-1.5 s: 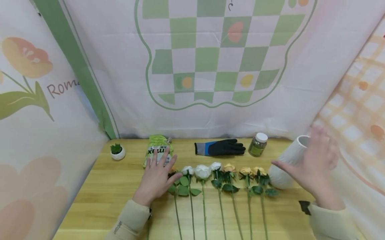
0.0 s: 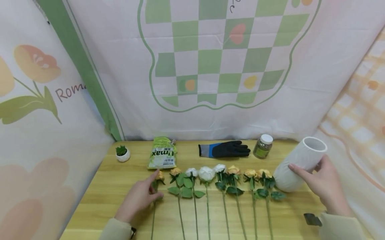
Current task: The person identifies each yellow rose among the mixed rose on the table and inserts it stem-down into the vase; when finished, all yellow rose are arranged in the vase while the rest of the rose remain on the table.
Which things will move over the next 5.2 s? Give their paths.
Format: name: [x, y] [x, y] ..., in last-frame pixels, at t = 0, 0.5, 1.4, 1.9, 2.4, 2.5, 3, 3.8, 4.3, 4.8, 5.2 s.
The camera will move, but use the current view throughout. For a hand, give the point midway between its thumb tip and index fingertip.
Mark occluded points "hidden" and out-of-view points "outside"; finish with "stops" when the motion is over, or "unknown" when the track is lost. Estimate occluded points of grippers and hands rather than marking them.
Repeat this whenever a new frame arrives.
yellow rose: [156, 185] [156, 185] [156, 185] [159, 181] [176, 156] [184, 150] [223, 117] [287, 87] [310, 88] [318, 83] [310, 93]
left hand: [170, 183] [166, 184] [162, 184] [167, 185] [185, 161] [192, 155] [232, 121] [297, 91] [320, 91] [326, 88] [320, 100]

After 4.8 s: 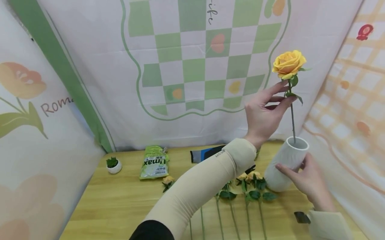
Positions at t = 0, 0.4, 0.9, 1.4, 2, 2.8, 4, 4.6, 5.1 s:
yellow rose: [291, 85] [286, 95] [284, 109] [283, 117] [286, 120] [298, 140] stops
left hand: [300, 90] [297, 101] [295, 117] [295, 129] [291, 131] [253, 137] [182, 170] [174, 197] [176, 207]

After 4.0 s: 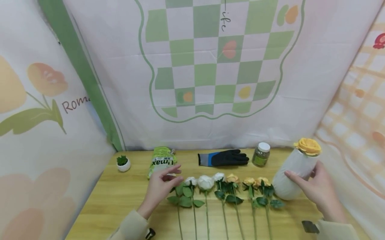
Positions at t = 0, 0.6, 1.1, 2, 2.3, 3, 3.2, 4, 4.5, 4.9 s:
left hand: [190, 171] [180, 198] [182, 208] [187, 213] [190, 212] [194, 213] [192, 213] [192, 214] [188, 212] [188, 213]

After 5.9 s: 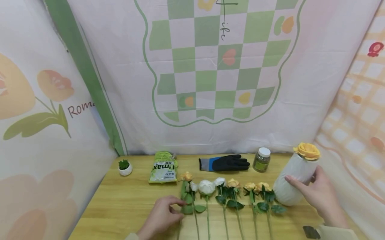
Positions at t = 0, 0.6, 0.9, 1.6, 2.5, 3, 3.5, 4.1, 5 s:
yellow rose: [185, 191] [212, 166] [237, 147] [280, 111] [301, 97] [299, 104] [299, 113] [299, 127] [300, 130]
left hand: [193, 211] [221, 185] [248, 168] [298, 133] [315, 118] [313, 124] [310, 135] [311, 155] [287, 163]

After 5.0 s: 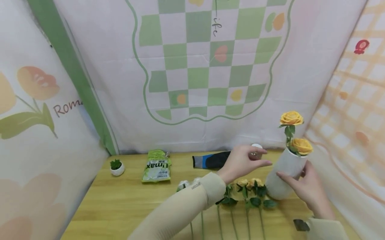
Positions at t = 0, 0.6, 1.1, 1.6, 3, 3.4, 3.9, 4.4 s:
yellow rose: [230, 200] [230, 200] [230, 200] [230, 200] [229, 195] [229, 192] [230, 187] [231, 177]
left hand: [278, 159] [253, 187] [242, 195] [237, 201] [246, 217] [244, 215] [243, 207] [244, 197]

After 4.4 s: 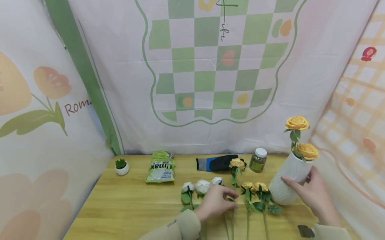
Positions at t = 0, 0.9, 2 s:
yellow rose: [235, 179] [264, 114] [307, 105]
left hand: [248, 201] [276, 142] [313, 134]

